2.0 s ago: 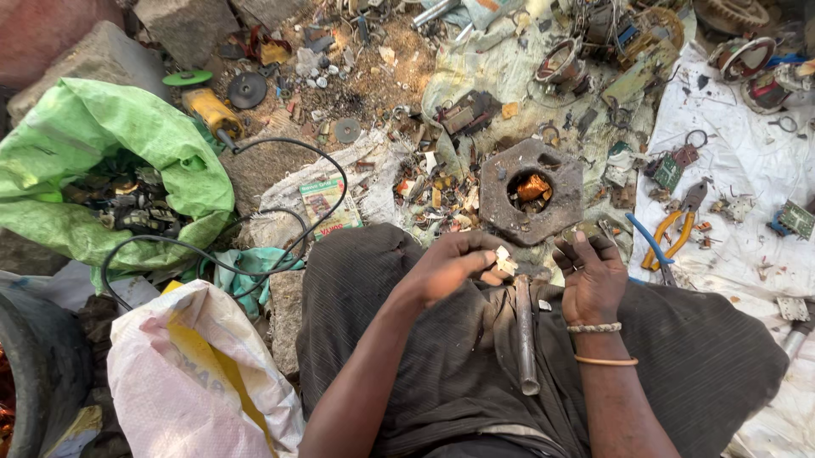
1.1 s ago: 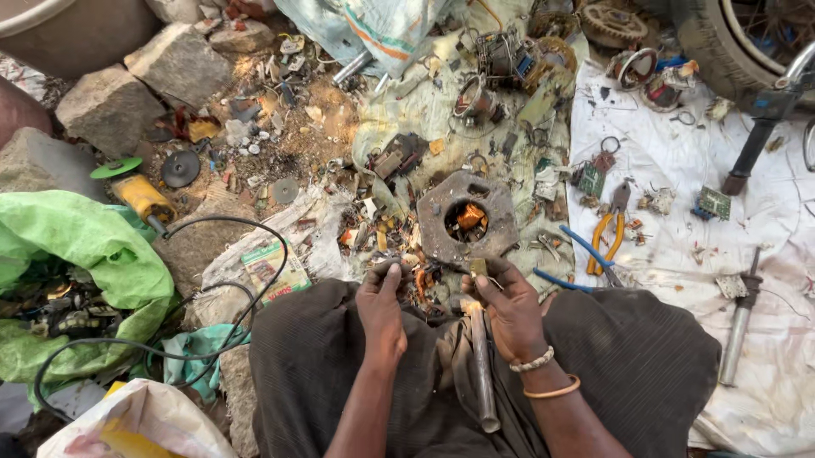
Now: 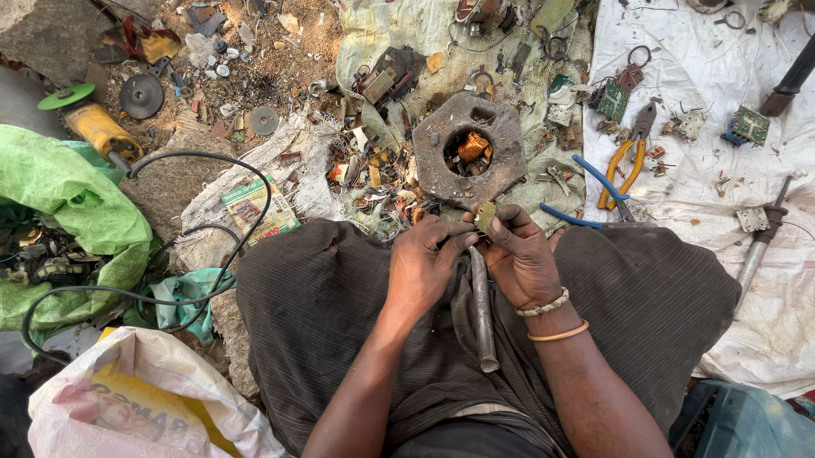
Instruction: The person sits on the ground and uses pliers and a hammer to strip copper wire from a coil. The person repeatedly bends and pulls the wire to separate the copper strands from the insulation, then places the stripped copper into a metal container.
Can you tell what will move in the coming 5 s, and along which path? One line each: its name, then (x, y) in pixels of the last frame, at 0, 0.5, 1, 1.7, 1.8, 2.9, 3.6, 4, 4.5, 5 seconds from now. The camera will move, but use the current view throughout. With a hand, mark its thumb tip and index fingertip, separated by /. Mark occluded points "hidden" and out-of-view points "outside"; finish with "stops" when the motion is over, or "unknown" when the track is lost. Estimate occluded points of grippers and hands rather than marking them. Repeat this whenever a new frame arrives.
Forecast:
blue-handled tin snips: (611, 201) (611, 201) (611, 201) (611, 201) (611, 201) (694, 234) (524, 309) (471, 310) (446, 322) (449, 320)
small brass-colored metal component: (485, 216) (476, 220) (469, 222) (398, 204) (399, 203) (422, 211) (414, 218) (410, 227) (417, 229) (428, 239)
left hand: (474, 240)/(468, 224) (466, 212)/(460, 206) (470, 214)/(461, 194) (396, 206)/(396, 205) (391, 203)/(392, 204) (406, 195)/(413, 201) (402, 197)/(412, 204) (406, 205)/(416, 207) (421, 217)/(426, 209) (432, 230)/(439, 220)
right hand: (498, 225)/(497, 216) (489, 230)/(493, 220) (487, 228)/(487, 218) (585, 164)/(593, 154) (590, 175)/(598, 149) (647, 268)/(667, 279) (526, 381)/(511, 316) (478, 394)/(459, 316) (464, 395)/(420, 335) (464, 376)/(417, 342)

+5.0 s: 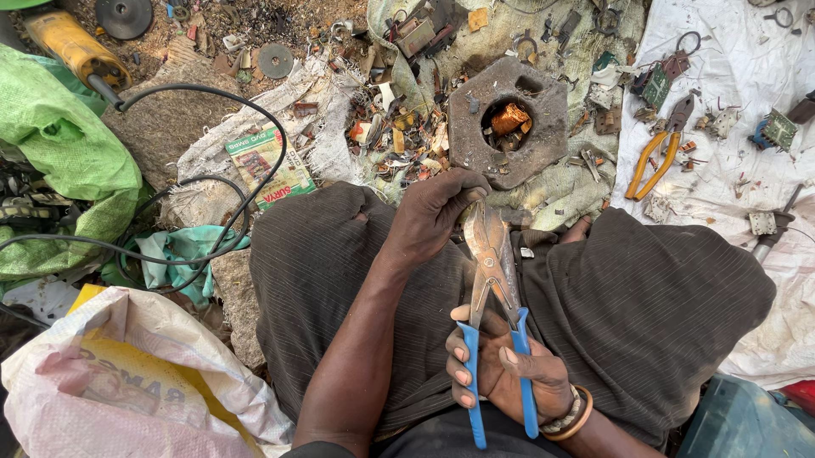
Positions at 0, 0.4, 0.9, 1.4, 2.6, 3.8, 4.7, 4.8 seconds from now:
blue-handled tin snips: (493, 295) (492, 294) (497, 290) (575, 232) (632, 224) (581, 218) (657, 220) (663, 220)
small brass-colored metal component: (472, 206) (471, 209) (470, 213) (511, 244) (557, 216) (582, 126) hidden hidden
left hand: (479, 198)/(487, 187) (477, 198)/(485, 187) (477, 194)/(482, 186) (515, 221)/(515, 212) (522, 239)/(516, 238) (581, 124)/(566, 118) (180, 266)/(180, 259) outside
right hand: (509, 354)/(450, 313) (515, 348)/(453, 314) (508, 335)/(463, 312) (517, 262)/(531, 238) (572, 226)/(606, 201) (530, 269)/(507, 228) (589, 233)/(593, 212) (602, 234)/(601, 208)

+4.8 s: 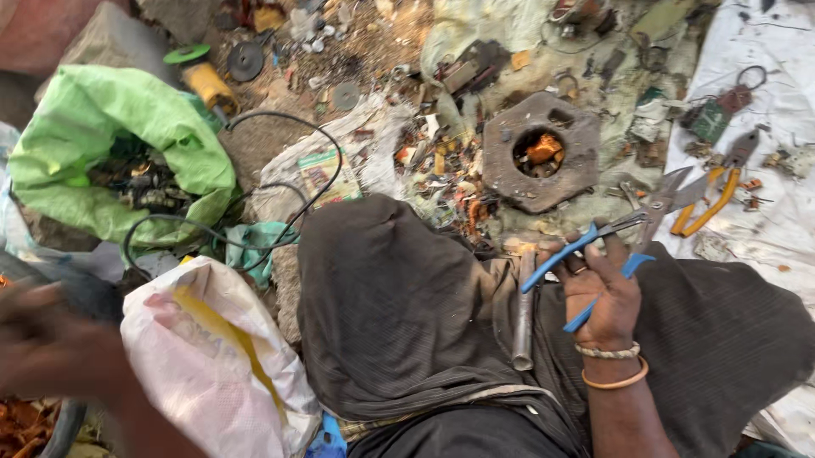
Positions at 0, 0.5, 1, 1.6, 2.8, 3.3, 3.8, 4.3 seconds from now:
blue-handled tin snips: (627, 229) (643, 194) (648, 207) (643, 196) stops
copper wire coil: (472, 212) (472, 212) (461, 216) (483, 183) (417, 150) (469, 179) (483, 183) (499, 170)
left hand: (105, 292)/(102, 289) (209, 221)/(202, 217) (453, 216)/(447, 217) (472, 175)/(481, 160) (421, 139)/(423, 129) (480, 168)/(480, 153) (487, 171)/(498, 160) (497, 177)/(506, 161)
right hand: (591, 250)/(593, 228) (661, 189)/(632, 179) (682, 184)/(697, 184) (522, 197)/(520, 180) (592, 89)/(583, 96) (487, 177)/(491, 164) (507, 189)/(507, 172) (516, 182)/(531, 170)

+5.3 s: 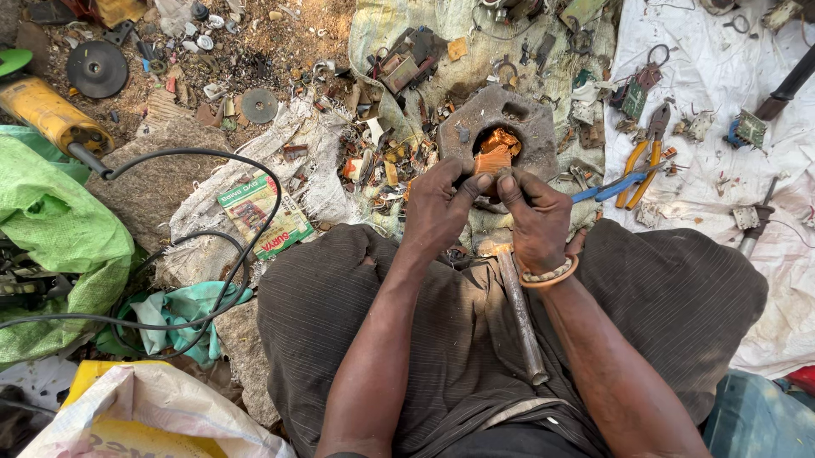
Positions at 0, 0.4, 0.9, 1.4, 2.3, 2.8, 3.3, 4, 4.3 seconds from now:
metal-handled hammer: (517, 308) (517, 308) (517, 308) (517, 308) (526, 293) (520, 253) (503, 232) (478, 234) (494, 237)
copper wire coil: (492, 167) (472, 182) (472, 187) (479, 185) (472, 184) (469, 186) (462, 178) (448, 183) (463, 188)
left hand: (487, 180)/(476, 187) (464, 170)/(467, 170) (465, 165)/(468, 168) (460, 184)/(448, 176) (435, 193)/(430, 166) (430, 192)/(429, 163) (426, 193)/(422, 162) stops
right hand: (505, 183)/(497, 170) (484, 184)/(482, 176) (490, 195)/(488, 181) (490, 178)/(489, 178) (503, 270)/(520, 237) (510, 258)/(533, 207) (499, 227)/(523, 181) (473, 223)/(486, 179) (483, 231)/(492, 185)

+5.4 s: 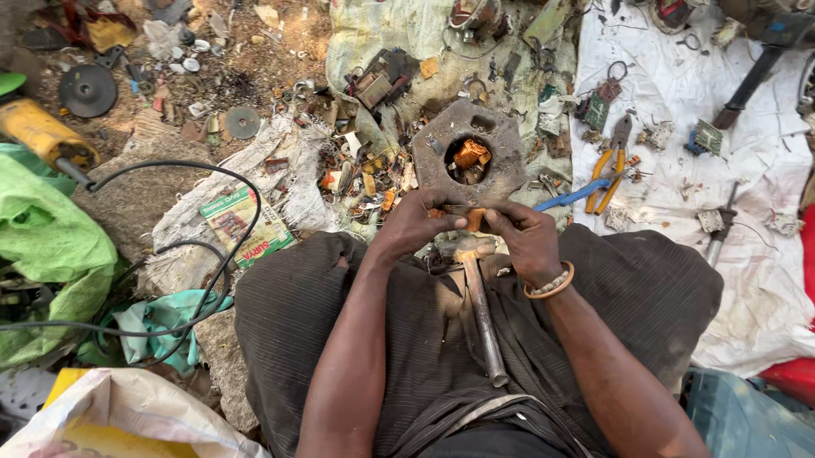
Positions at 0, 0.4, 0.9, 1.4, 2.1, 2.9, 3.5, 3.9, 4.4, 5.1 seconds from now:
metal-handled hammer: (480, 309) (480, 309) (480, 309) (479, 312) (505, 298) (505, 285) (483, 310) stops
copper wire coil: (469, 219) (459, 227) (460, 212) (452, 174) (448, 193) (439, 199) (446, 209) (455, 204) (466, 212) (470, 205)
left hand: (467, 225)/(463, 211) (467, 225)/(463, 214) (463, 222)/(451, 202) (438, 190)/(442, 177) (433, 205)/(432, 202) (407, 199)/(425, 193) (421, 199)/(439, 204) (435, 197)/(445, 192) (474, 219)/(470, 207) (473, 200)/(469, 201)
right hand: (487, 213)/(483, 200) (478, 220)/(478, 209) (483, 212)/(484, 207) (457, 291)/(473, 278) (481, 279)/(487, 263) (493, 281)/(504, 242) (472, 205)/(480, 182) (460, 227)/(465, 201) (483, 223)/(479, 210) (483, 207)/(485, 206)

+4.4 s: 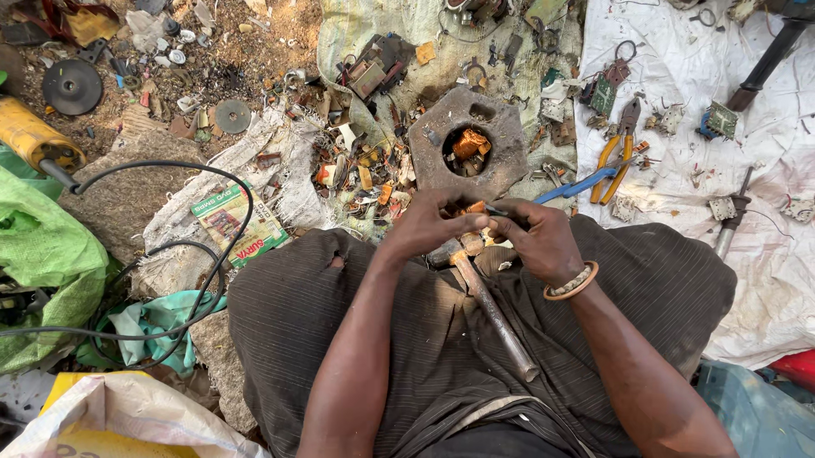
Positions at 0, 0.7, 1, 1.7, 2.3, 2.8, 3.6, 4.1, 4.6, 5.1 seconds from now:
copper wire coil: (475, 211) (480, 204) (480, 204) (478, 211) (481, 204) (491, 224) (517, 256) (398, 203) (391, 165) (417, 193)
left hand: (484, 219)/(479, 205) (483, 199)/(479, 199) (482, 197)/(484, 191) (471, 185)/(478, 186) (495, 213)/(490, 196) (506, 239)/(495, 229) (518, 262)/(514, 247) (398, 188)/(405, 195) (386, 159)/(383, 161) (415, 187)/(421, 175)
right hand: (493, 223)/(490, 208) (493, 207)/(496, 205) (499, 198)/(497, 199) (491, 211)/(494, 201) (501, 202)/(502, 194) (516, 190)/(515, 185) (520, 196)/(487, 215) (451, 149)/(459, 140) (528, 152)/(516, 149) (401, 175)/(412, 133)

